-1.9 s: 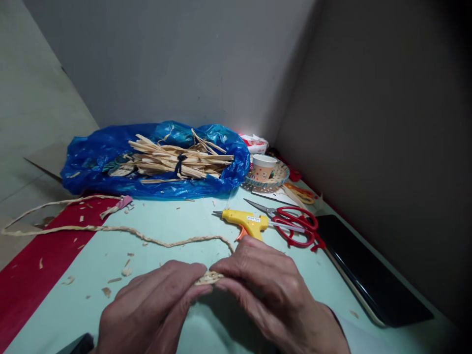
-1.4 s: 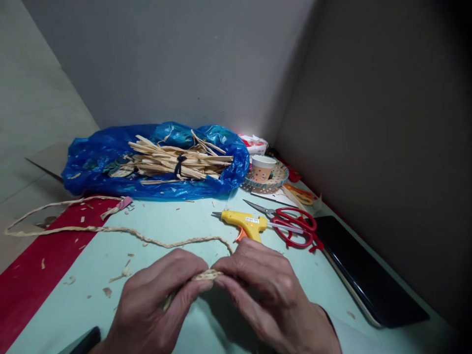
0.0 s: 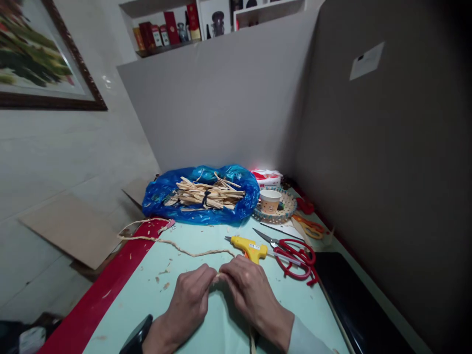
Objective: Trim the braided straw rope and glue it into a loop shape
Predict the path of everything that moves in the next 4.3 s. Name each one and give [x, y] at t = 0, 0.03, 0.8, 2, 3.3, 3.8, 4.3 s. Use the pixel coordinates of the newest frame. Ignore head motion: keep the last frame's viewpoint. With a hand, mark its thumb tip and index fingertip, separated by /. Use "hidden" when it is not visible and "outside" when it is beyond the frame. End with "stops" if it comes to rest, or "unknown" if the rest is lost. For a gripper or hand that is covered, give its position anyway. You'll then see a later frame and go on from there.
braided straw rope: [218, 277] [218, 278] [209, 282] [139, 249] [153, 204] [195, 196] [196, 204]
left hand: [220, 291]/[222, 275] [220, 292]/[222, 276] [204, 292]/[208, 276] [134, 252]/[140, 261] [148, 206]/[157, 214] [191, 202]/[194, 212] [195, 212]/[200, 217]
right hand: [223, 275]/[220, 280] [223, 276]/[220, 280] [211, 279]/[209, 284] [168, 226]/[168, 228] [141, 331]/[140, 308] [213, 186]/[218, 210] [201, 192]/[197, 197]

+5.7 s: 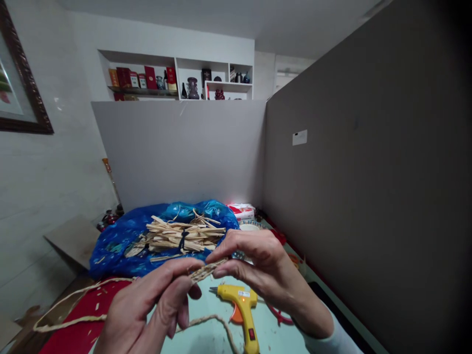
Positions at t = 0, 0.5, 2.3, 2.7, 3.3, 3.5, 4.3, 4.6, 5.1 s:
braided straw rope: [206, 269] [200, 281] [202, 267] [200, 270] [197, 269] [198, 269] [195, 262] [190, 270] [200, 259]
right hand: [212, 269]/[207, 265] [202, 279]/[204, 278] [210, 261]/[204, 258] [209, 262]/[203, 258] [205, 264]/[197, 259] [201, 270]/[194, 263] [207, 258]/[197, 262] [201, 276]/[197, 285] [204, 256]/[202, 273]

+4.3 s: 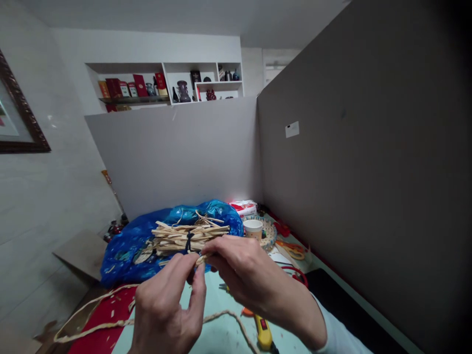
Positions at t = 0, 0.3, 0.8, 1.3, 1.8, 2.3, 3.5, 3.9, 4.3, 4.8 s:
braided straw rope: [201, 261] [196, 268] [204, 257] [200, 265] [199, 263] [207, 257] [209, 264] [208, 266] [175, 241] [167, 251]
left hand: [201, 266]/[205, 263] [192, 276]/[200, 286] [197, 260]/[204, 253] [197, 264]/[199, 263] [191, 259]/[197, 266] [188, 252]/[191, 255] [187, 252]/[171, 284] [205, 261]/[212, 253] [181, 246]/[183, 244] [171, 242]/[170, 241]
right hand: [212, 256]/[202, 260] [207, 273]/[204, 282] [208, 254]/[207, 270] [206, 263]/[203, 264] [203, 261]/[211, 270] [219, 241]/[221, 247] [217, 248]/[218, 252] [213, 250]/[218, 254] [177, 290]/[180, 285] [204, 285]/[188, 289]

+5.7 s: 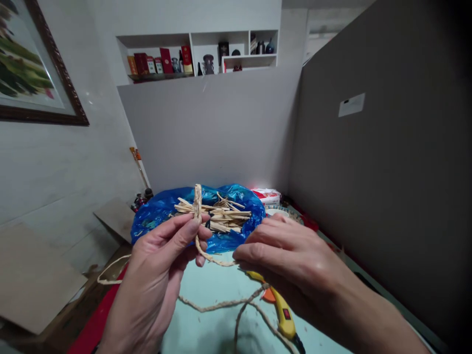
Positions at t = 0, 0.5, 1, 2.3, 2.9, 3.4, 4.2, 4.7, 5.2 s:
braided straw rope: [198, 244] [231, 271] [242, 258] [211, 231] [203, 227] [200, 227] [210, 229] [225, 237] [239, 230]
left hand: [206, 218]/[203, 216] [240, 235]/[238, 238] [243, 244]/[245, 252] [199, 225]/[197, 206] [207, 221]/[206, 217] [207, 227]/[204, 221] [212, 223]/[218, 217] [232, 231]/[239, 233] [244, 245]/[241, 268]
right hand: [252, 254]/[241, 272] [254, 249]/[250, 252] [248, 250]/[245, 233] [236, 241]/[228, 233] [229, 256]/[221, 227] [231, 257]/[218, 243] [230, 256]/[222, 235] [249, 225]/[244, 234] [250, 222]/[246, 228]

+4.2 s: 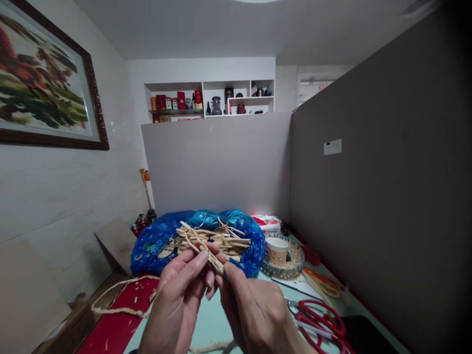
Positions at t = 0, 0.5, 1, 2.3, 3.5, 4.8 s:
braided straw rope: [208, 255] [221, 264] [233, 258] [216, 253] [232, 285] [215, 256]
yellow hot glue gun: [273, 317] [273, 317] [273, 317] [273, 317] [274, 322] [261, 290]
left hand: [210, 250]/[215, 244] [227, 258]/[233, 261] [237, 273]/[234, 296] [205, 257]/[208, 261] [207, 279]/[198, 296] [199, 256]/[196, 270]
right hand: [224, 282]/[217, 261] [241, 253]/[238, 261] [243, 250]/[239, 256] [222, 265]/[223, 253] [269, 324]/[283, 333] [240, 301]/[243, 286]

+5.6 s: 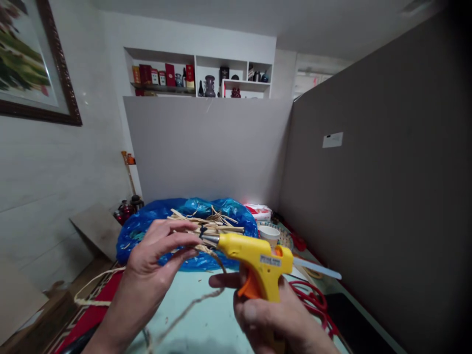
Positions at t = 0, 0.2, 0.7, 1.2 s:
braided straw rope: [214, 256] [213, 254] [238, 250] [254, 257]
yellow hot glue gun: [260, 260] [258, 252] [282, 219] [301, 237]
left hand: [193, 244]/[201, 243] [183, 247]/[204, 240] [200, 267]/[219, 257] [221, 263]/[219, 280]
right hand: [240, 296]/[227, 278] [237, 258]/[230, 256] [260, 220]/[257, 218] [279, 240]/[279, 236]

